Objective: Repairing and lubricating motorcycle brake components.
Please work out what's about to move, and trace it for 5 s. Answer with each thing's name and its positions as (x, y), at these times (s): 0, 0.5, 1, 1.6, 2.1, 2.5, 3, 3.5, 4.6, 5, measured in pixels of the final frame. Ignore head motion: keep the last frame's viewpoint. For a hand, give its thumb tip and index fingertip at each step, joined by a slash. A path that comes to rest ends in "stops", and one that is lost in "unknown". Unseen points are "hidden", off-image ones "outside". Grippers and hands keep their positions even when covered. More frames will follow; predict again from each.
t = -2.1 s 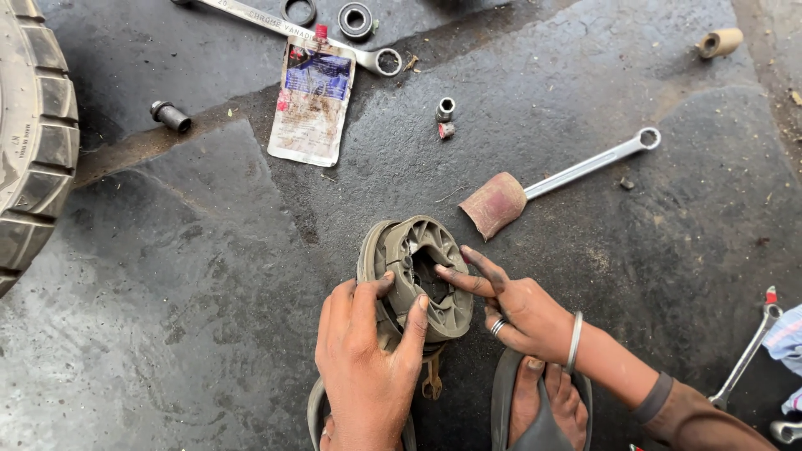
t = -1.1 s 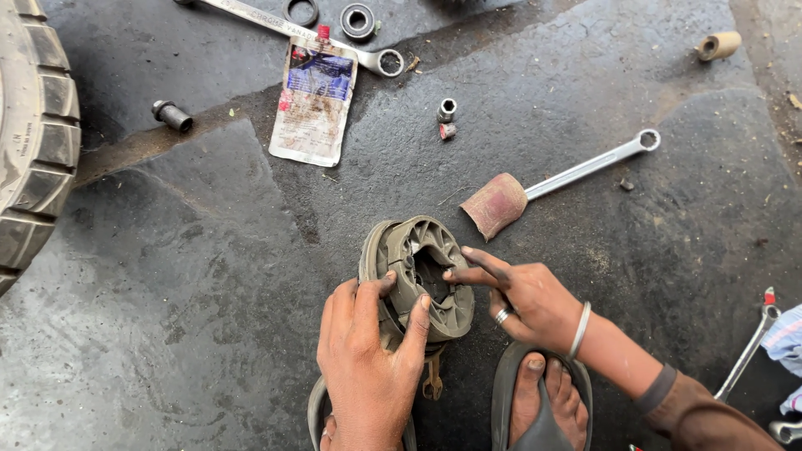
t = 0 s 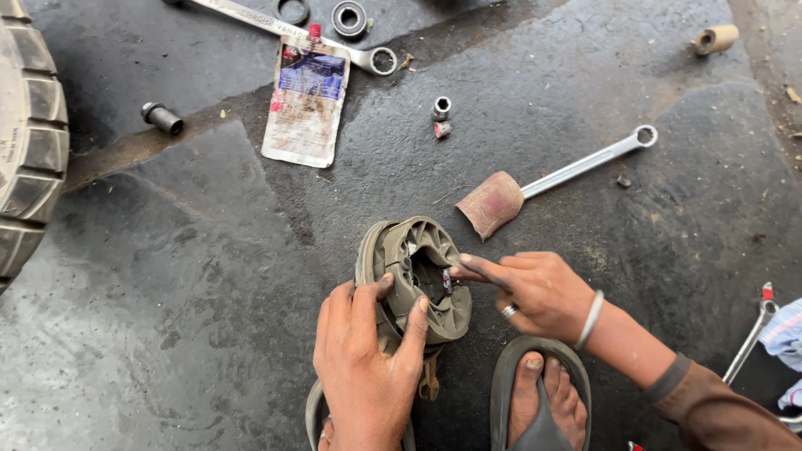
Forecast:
grey drum brake assembly with shoes and lever arm: (414, 282) (417, 285) (420, 289) (419, 294) (420, 299) (408, 302) (417, 294) stops
left hand: (423, 306)/(387, 285) (426, 306)/(390, 287) (425, 305)/(368, 258) (422, 315)/(376, 261) (408, 321)/(356, 259) (402, 349)/(343, 299) (412, 342)/(345, 288) (405, 339)/(343, 285) stops
right hand: (503, 296)/(464, 253) (482, 300)/(434, 247) (503, 312)/(464, 272) (485, 342)/(495, 250) (504, 321)/(485, 253) (499, 317)/(504, 235) (465, 280)/(411, 240) (494, 279)/(461, 217) (490, 321)/(481, 233) (488, 302)/(460, 234)

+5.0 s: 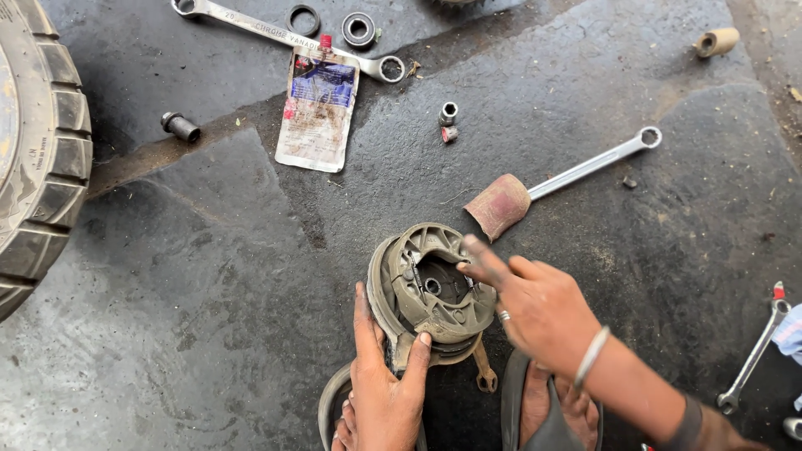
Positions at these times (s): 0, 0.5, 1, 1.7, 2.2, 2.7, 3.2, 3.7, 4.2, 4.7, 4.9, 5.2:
grey drum brake assembly with shoes and lever arm: (431, 292) (431, 293) (430, 292) (429, 292) (430, 292) (431, 294) (427, 295) (433, 295) (399, 298) (442, 297) stops
left hand: (421, 335)/(358, 284) (420, 337)/(357, 285) (421, 337)/(354, 282) (420, 339)/(354, 282) (419, 337)/(353, 281) (420, 338)/(353, 282) (432, 325)/(355, 276) (385, 230)/(372, 245) (366, 318)/(357, 305) (447, 355)/(402, 320) (446, 350)/(394, 317) (446, 355)/(388, 314)
right hand: (506, 301)/(479, 233) (506, 294)/(482, 231) (499, 294)/(460, 241) (496, 290)/(445, 242) (506, 300)/(496, 222) (494, 326)/(483, 232) (519, 327)/(483, 269) (528, 324)/(504, 280) (535, 325)/(490, 286) (482, 380)/(468, 322) (477, 386)/(464, 324) (472, 385)/(456, 321)

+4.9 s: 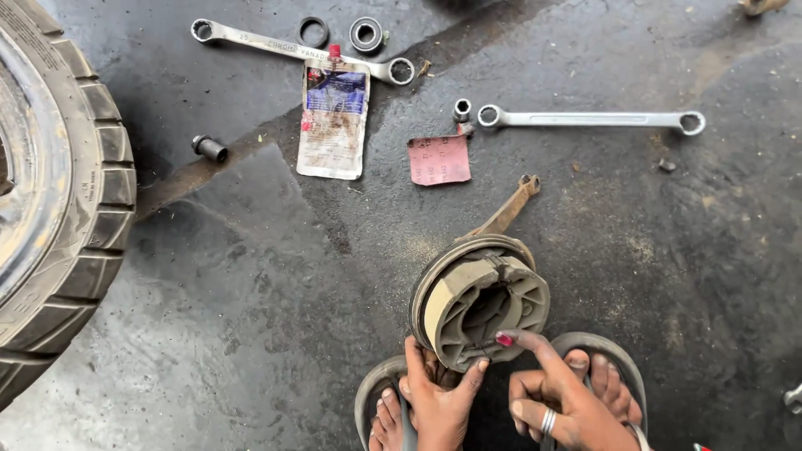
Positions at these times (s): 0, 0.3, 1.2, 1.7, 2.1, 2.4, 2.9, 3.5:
left hand: (484, 362)/(433, 325) (483, 367)/(426, 322) (462, 365)/(425, 317) stops
right hand: (515, 402)/(506, 335) (509, 401)/(495, 331) (526, 375)/(488, 320) (527, 372)/(512, 319) (509, 402)/(490, 332) (520, 393)/(498, 336) (511, 384)/(491, 326) (493, 385)/(479, 321)

